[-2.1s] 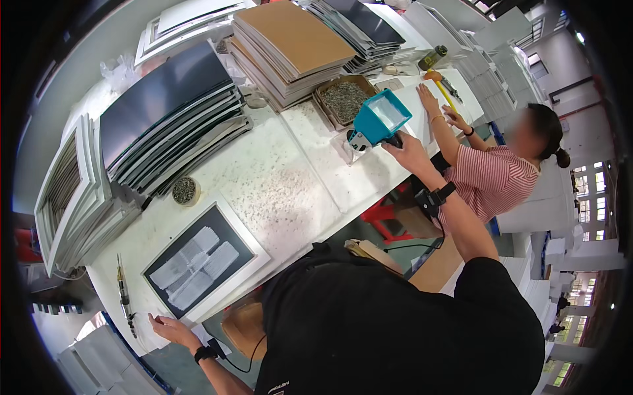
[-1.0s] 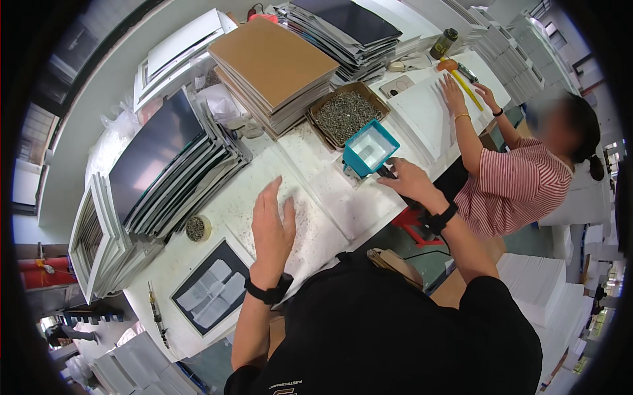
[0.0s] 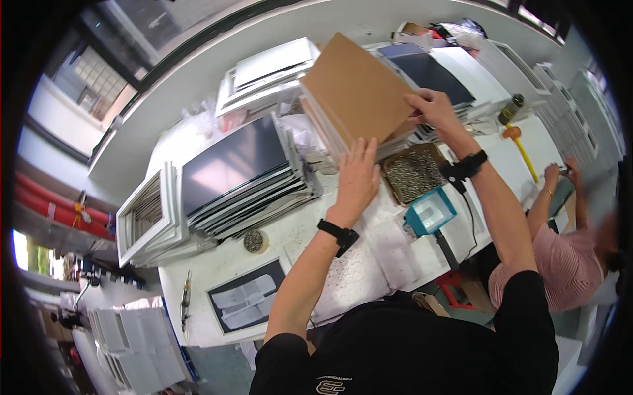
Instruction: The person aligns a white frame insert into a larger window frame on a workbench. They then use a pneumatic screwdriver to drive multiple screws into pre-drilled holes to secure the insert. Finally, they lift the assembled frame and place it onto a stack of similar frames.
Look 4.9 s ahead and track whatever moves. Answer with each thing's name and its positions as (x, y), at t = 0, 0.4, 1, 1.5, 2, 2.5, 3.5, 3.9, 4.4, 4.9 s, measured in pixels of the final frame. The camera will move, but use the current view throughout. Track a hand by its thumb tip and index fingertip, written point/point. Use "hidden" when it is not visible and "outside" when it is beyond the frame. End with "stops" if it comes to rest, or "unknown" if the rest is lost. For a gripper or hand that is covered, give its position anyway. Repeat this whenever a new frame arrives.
white insert panel with brown back: (358, 91) (356, 84) (274, 310) (269, 335) (276, 311) (259, 308) (284, 277) (284, 277) (248, 301) (246, 298)
left hand: (377, 168)/(371, 141) (392, 230)/(390, 200) (205, 321)/(217, 305) (221, 360)/(214, 345) (215, 324)/(222, 318) (201, 326)/(205, 317) (217, 331)/(214, 327) (218, 331)/(214, 328) (224, 336)/(218, 330) (217, 334)/(213, 329)
right hand: (407, 94)/(405, 96) (414, 84)/(413, 81) (364, 304)/(342, 310) (339, 309)/(340, 294) (354, 289)/(362, 278) (309, 297)/(313, 277) (290, 272)/(294, 251) (289, 270)/(294, 250) (279, 277)/(284, 258) (276, 282)/(277, 263)

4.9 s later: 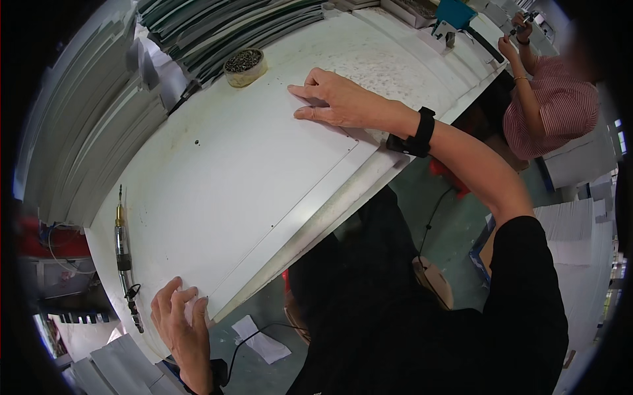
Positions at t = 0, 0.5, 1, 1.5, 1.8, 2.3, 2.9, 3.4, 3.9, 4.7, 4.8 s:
white insert panel with brown back: (242, 188) (274, 186) (261, 183) (261, 190) (260, 184) (250, 185) (228, 210) (241, 212) (243, 206) stops
silver pneumatic screwdriver: (124, 257) (124, 257) (124, 257) (124, 257) (124, 257) (124, 257) (124, 257) (124, 257) (128, 266) (80, 99) (104, 62)
left hand: (203, 303)/(190, 292) (283, 155)/(264, 100) (287, 132)/(267, 88) (291, 130)/(267, 89) (295, 124)/(272, 87) (230, 246)/(215, 197) (235, 305)/(211, 277) (243, 303)/(217, 274) (157, 338)/(144, 329) (134, 262)/(125, 244) (146, 226)/(139, 204)
right hand: (300, 118)/(293, 92) (303, 132)/(294, 100) (306, 127)/(296, 96) (342, 148)/(319, 101) (334, 158)/(304, 107) (323, 173)/(288, 111) (233, 226)/(182, 170) (209, 251)/(159, 202) (142, 250)/(123, 260) (60, 110)/(70, 108) (77, 69)/(85, 69)

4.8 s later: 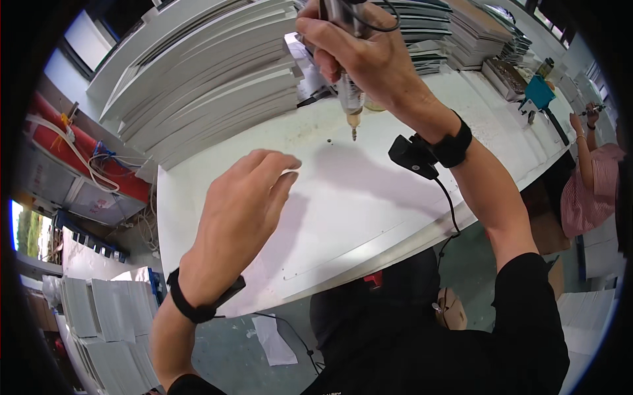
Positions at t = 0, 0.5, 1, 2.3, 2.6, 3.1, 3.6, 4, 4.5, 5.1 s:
white insert panel with brown back: (346, 202) (346, 202) (324, 203) (333, 202) stops
silver pneumatic screwdriver: (344, 49) (444, 46) (449, 56) (442, 76) (436, 71) (436, 75) (447, 79) (474, 124) (466, 137) (465, 143)
white window frame with dark pane: (346, 202) (332, 216) (319, 207) (333, 202) stops
left hand: (282, 186)/(285, 166) (441, 200)/(451, 175) (422, 197)/(430, 179) (372, 86)/(373, 84) (369, 91)/(371, 88) (341, 174)/(338, 170) (336, 178)/(338, 173) (376, 226)/(373, 223) (384, 226)/(379, 223) (386, 226)/(380, 223)
right hand: (295, 30)/(294, 34) (424, 15)/(419, 16) (426, 44)/(423, 38) (424, 60)/(419, 56) (419, 63)/(412, 59) (417, 63)/(412, 59) (429, 57)/(428, 56) (487, 61)/(469, 68) (480, 73)/(463, 85) (481, 80)/(459, 80)

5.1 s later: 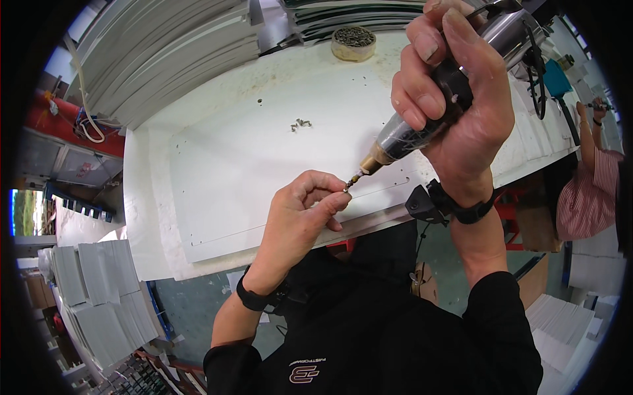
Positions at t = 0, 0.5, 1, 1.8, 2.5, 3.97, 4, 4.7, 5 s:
silver pneumatic screwdriver: (445, 94) (448, 100) (481, 106) (438, 113) (482, 88) (390, 5) (384, 5) (376, 14) (374, 14)
small metal screw: (345, 190) (347, 189) (397, 183) stops
left hand: (346, 192)/(340, 188) (347, 194)/(343, 190) (385, 184)/(387, 174) (378, 187)/(389, 166) (291, 129)/(282, 125) (342, 84)/(343, 74) (341, 84)/(343, 75) (332, 82)/(339, 67) (297, 99)/(305, 90)
right hand: (475, 6)/(442, 6) (472, 23)/(436, 14) (437, 79)/(413, 58) (380, 143)/(376, 116) (477, 47)/(430, 6) outside outside outside outside

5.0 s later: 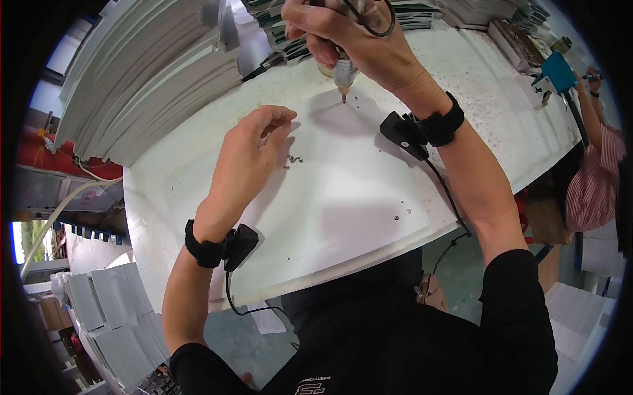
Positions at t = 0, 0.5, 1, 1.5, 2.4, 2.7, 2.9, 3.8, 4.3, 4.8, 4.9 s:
silver pneumatic screwdriver: (346, 35) (393, 55) (361, 87) (192, 289) (158, 302) (155, 298) (144, 305) (136, 302) (155, 270) (157, 235) (217, 182)
small metal screw: hidden hidden hidden (236, 246) (246, 250) (247, 248) (225, 265) (214, 279) (231, 276) (239, 278) (239, 278)
left hand: (280, 132)/(288, 120) (282, 166)/(286, 158) (272, 161)/(267, 158) (207, 270)/(204, 268) (213, 288)/(206, 283) (212, 287)/(204, 280) (214, 281)/(206, 276) (205, 278)/(195, 268) (212, 253)/(206, 241) (227, 233)/(224, 219) (249, 210)/(244, 196)
right hand: (286, 4)/(298, 17) outside outside (113, 262)/(103, 268) (103, 276)/(96, 281) (97, 276)/(98, 276) (80, 287)/(99, 280) (132, 319)/(138, 308) (141, 304)/(146, 295) (84, 236)/(118, 233) (100, 119)/(151, 143)

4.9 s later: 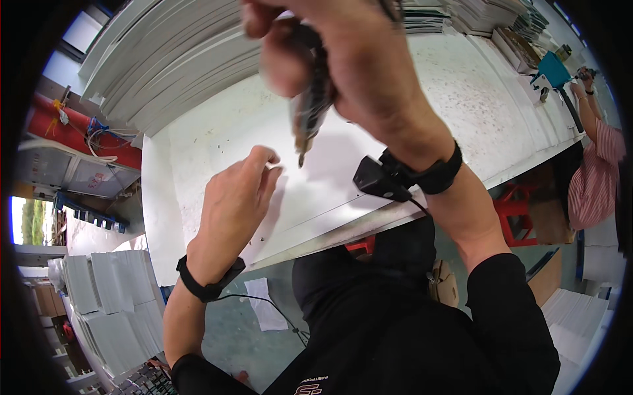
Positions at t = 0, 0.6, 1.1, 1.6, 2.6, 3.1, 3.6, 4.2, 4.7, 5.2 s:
silver pneumatic screwdriver: (312, 64) (439, 52) (398, 53) (331, 64) (172, 97) (177, 97) (174, 107) (186, 66) (444, 41) (442, 59)
small metal screw: hidden hidden (314, 156) (299, 169) (237, 134) (236, 138) (225, 141) stops
left hand: (278, 171)/(275, 157) (339, 126)/(337, 120) (303, 157)/(294, 153) (271, 179)/(260, 169) (221, 149)/(222, 135) (217, 153)/(220, 138) (227, 180)/(223, 153) (223, 182)/(219, 157) (352, 115)/(348, 106) (325, 122)/(321, 119)
right hand: outside/(262, 27) outside/(434, 14) outside outside (126, 79)/(142, 88) (136, 77)/(150, 88) (132, 105)/(150, 110) (116, 56)/(143, 64) outside outside

